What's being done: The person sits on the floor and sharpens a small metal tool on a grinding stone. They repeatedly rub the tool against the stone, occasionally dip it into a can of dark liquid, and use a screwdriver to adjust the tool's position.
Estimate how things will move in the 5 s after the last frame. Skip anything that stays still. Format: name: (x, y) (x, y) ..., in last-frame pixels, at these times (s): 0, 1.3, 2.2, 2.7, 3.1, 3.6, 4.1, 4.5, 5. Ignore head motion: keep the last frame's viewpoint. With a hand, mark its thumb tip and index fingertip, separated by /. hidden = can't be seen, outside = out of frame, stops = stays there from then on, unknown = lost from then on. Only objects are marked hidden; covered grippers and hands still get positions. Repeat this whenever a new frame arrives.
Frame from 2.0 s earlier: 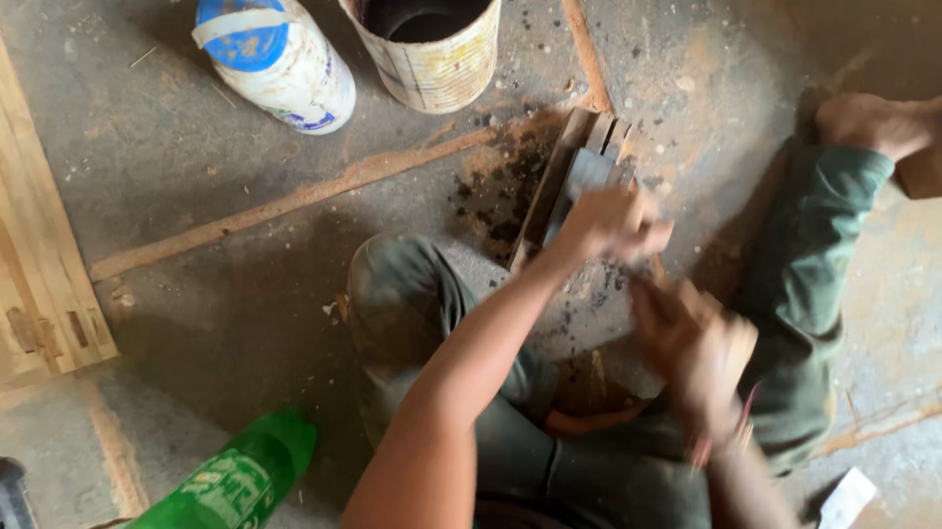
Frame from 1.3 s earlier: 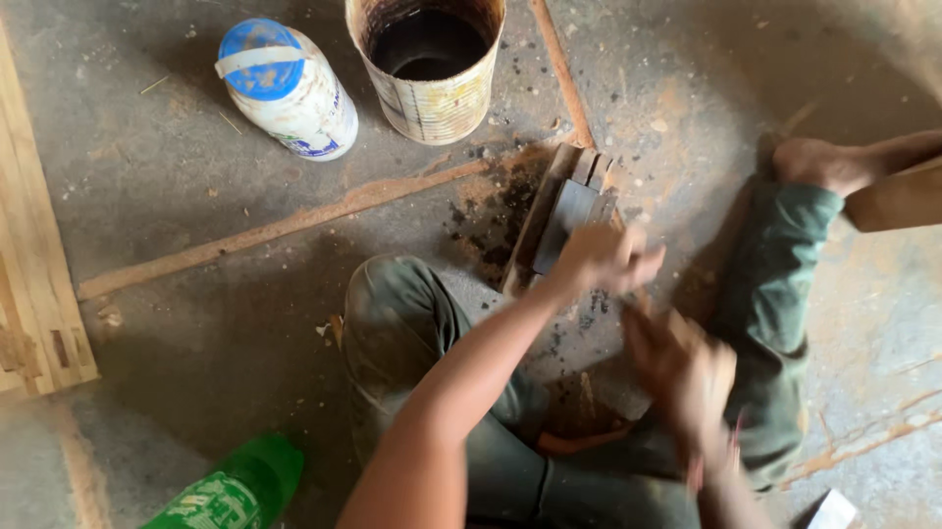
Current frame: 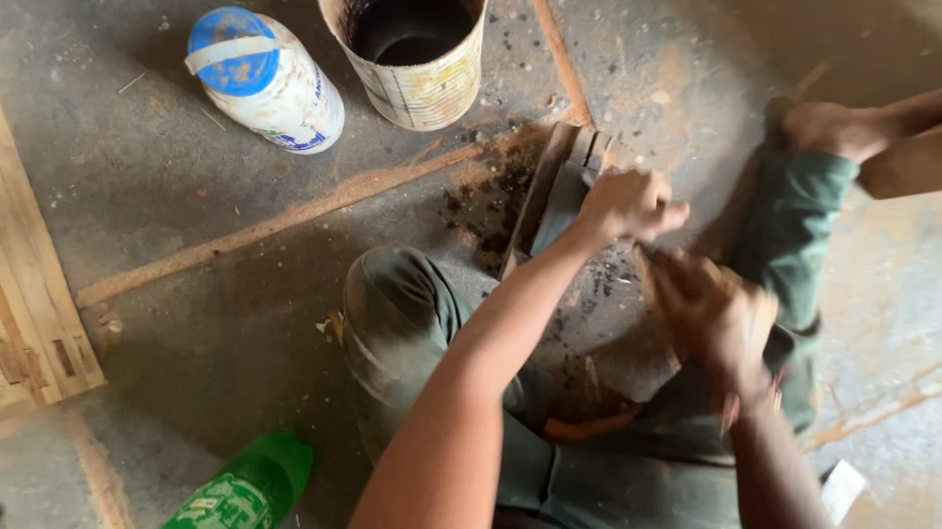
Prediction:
wooden-handled metal chisel: (643, 247) (604, 321) (594, 347) (595, 339) (606, 326) (616, 334) (620, 340) (645, 265) (637, 279)
left hand: (686, 213)/(649, 230) (643, 279)/(605, 296) (642, 268)/(608, 287) (643, 246)/(611, 266) (656, 270)/(614, 294) (655, 289)/(616, 302) (664, 290)/(624, 309) (701, 213)/(657, 238) (691, 225)/(646, 253)
right hand: (655, 277)/(665, 271) (617, 339)/(636, 325) (602, 361)/(614, 347) (600, 351)/(615, 336) (611, 339)/(627, 331) (626, 357)/(620, 337) (631, 361)/(637, 338) (649, 299)/(665, 284) (652, 306)/(662, 284)

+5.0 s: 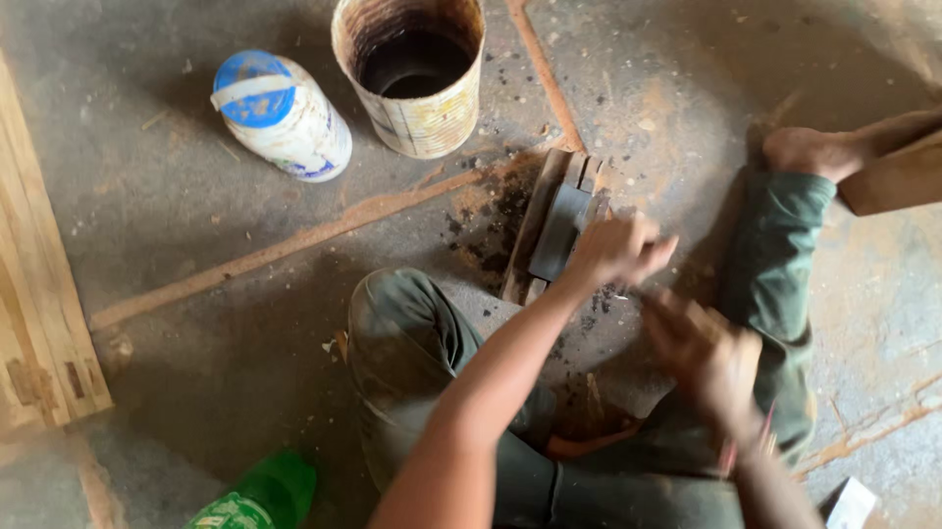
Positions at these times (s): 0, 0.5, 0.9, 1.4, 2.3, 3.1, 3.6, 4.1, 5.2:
wooden-handled metal chisel: (633, 291) (627, 281) (629, 237) (630, 246) (645, 258) (601, 345) (602, 338) (608, 345) (628, 246)
left hand: (682, 238)/(642, 266) (669, 237)/(634, 260) (663, 210)/(634, 229) (665, 207)/(646, 217) (683, 219)/(650, 238) (637, 299)/(604, 313) (633, 306)/(599, 316) (641, 296)/(614, 313) (665, 213)/(632, 232)
right hand: (648, 316)/(656, 294) (641, 302)/(645, 291) (640, 261)/(652, 250) (642, 277)/(652, 270) (656, 289)/(658, 282) (617, 367)/(618, 346) (615, 362)/(619, 351) (612, 354)/(632, 342) (643, 280)/(650, 267)

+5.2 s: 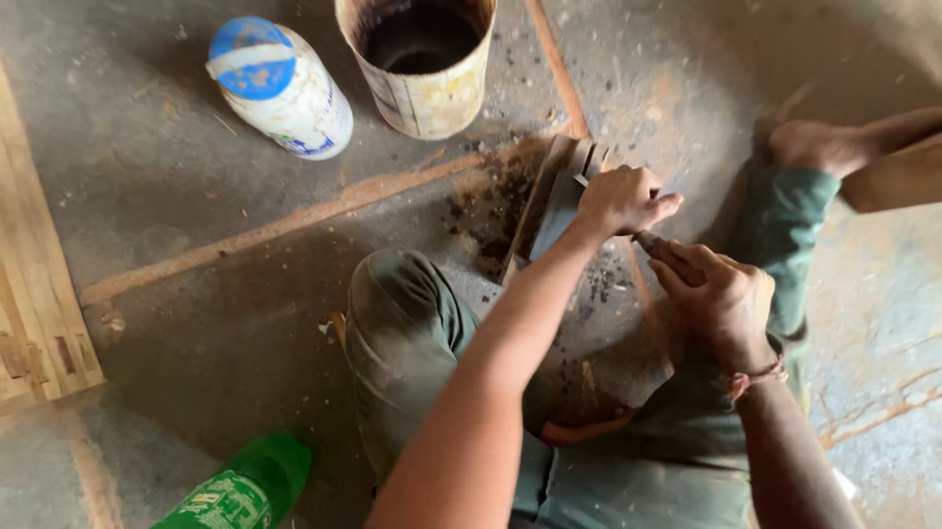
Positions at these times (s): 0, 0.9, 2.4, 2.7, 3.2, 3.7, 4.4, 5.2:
wooden-handled metal chisel: (642, 238) (625, 251) (657, 250) (615, 338) (609, 329) (626, 307) (636, 318) (607, 320)
left hand: (678, 207)/(644, 225) (659, 215)/(628, 230) (703, 204)/(657, 223) (647, 295)/(613, 313) (644, 287)/(611, 302) (658, 266)/(621, 284) (669, 305)/(652, 292) (583, 240)/(565, 205)
right hand: (657, 270)/(665, 258) (637, 277)/(656, 269) (665, 284)/(666, 273) (634, 359)/(632, 343) (616, 347)/(640, 343) (638, 337)/(648, 325) (609, 355)/(618, 355) (592, 368)/(605, 351)

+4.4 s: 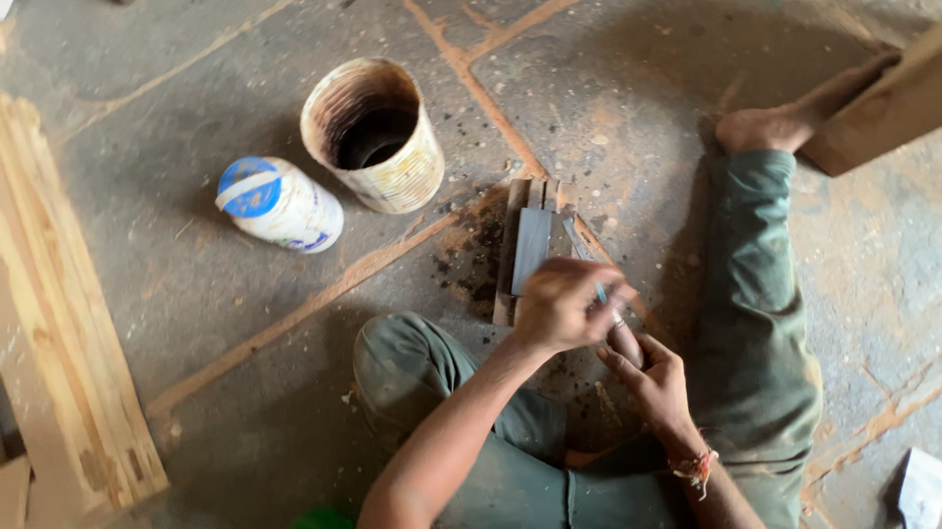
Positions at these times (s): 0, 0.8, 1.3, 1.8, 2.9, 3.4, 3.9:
wooden-handled metal chisel: (609, 313) (587, 322) (582, 332) (580, 329) (600, 313) (601, 307) (607, 301)
left hand: (620, 292)/(609, 285) (538, 257)/(517, 232) (527, 251)/(512, 232) (523, 244)/(509, 227) (395, 135)/(380, 120) (394, 117)/(374, 99) (535, 265)/(474, 234)
right hand: (603, 355)/(615, 355) (590, 372)/(602, 353) (584, 373)/(596, 356) (581, 370)/(593, 358) (598, 354)/(610, 348) (603, 341)/(614, 335) (605, 339)/(615, 343)

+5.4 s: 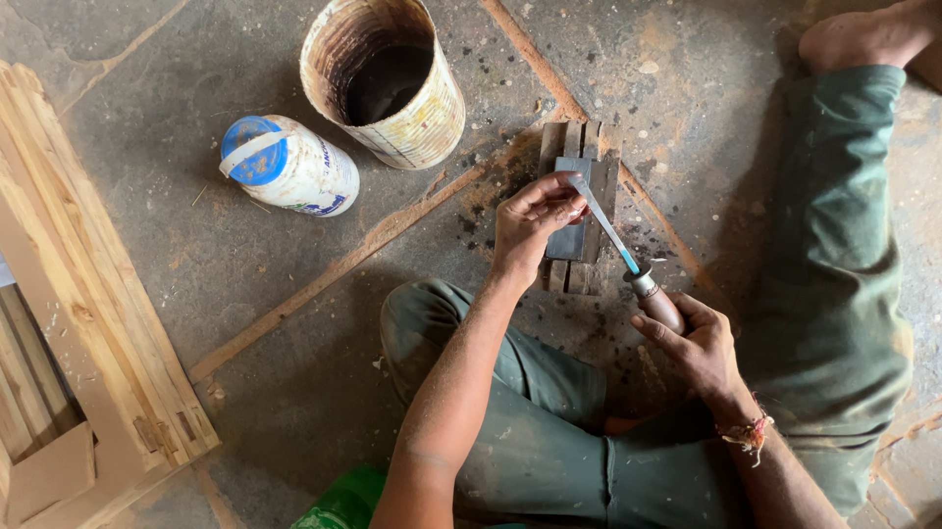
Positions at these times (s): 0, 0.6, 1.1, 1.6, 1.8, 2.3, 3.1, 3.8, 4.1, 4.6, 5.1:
wooden-handled metal chisel: (637, 276) (631, 283) (634, 286) (634, 287) (640, 278) (666, 265) (678, 258) (668, 264) (653, 274) (668, 261) (676, 222)
left hand: (575, 204)/(573, 176) (565, 196)/(554, 169) (564, 197)/(552, 169) (561, 197)/(553, 169) (547, 182)/(546, 163) (387, 17)/(368, 16) (444, 66)/(444, 50) (560, 188)/(558, 185) (569, 172)/(572, 181) (706, 218)/(667, 236) (715, 159)/(668, 191)
right hand: (639, 323)/(651, 312) (636, 328)/(648, 307) (637, 331)/(651, 310) (639, 331)/(651, 311) (645, 324)/(656, 312) (662, 309)/(664, 302) (672, 304)/(674, 298) (667, 307)/(680, 304) (662, 320)/(680, 300) (690, 289)/(699, 263) (686, 242)/(686, 226)

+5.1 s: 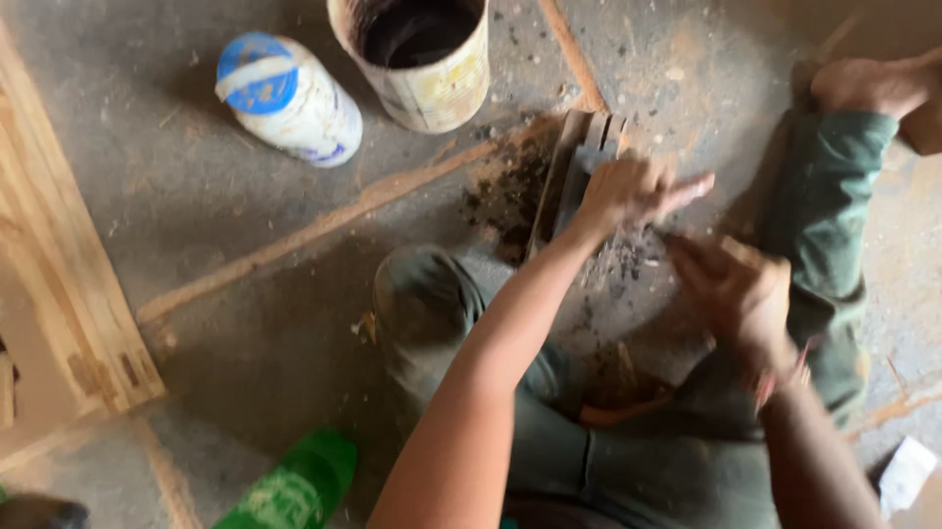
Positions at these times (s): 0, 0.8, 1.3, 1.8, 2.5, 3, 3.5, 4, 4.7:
wooden-handled metal chisel: (662, 235) (627, 311) (631, 301) (635, 278) (632, 269) (622, 284) (624, 306) (622, 331) (634, 239)
left hand: (708, 181)/(655, 203) (666, 256)/(630, 287) (679, 254)/(631, 278) (677, 225)/(646, 252) (672, 211)/(639, 242) (663, 228)/(623, 255) (667, 252)/(648, 240) (667, 260)/(633, 279) (676, 196)/(643, 214)
right hand: (674, 257)/(676, 242) (639, 335)/(642, 314) (640, 328)/(642, 311) (639, 301)/(643, 297) (635, 288)/(640, 278) (631, 310)/(631, 296) (628, 327)/(634, 305) (624, 355)/(623, 331) (647, 272)/(656, 266)

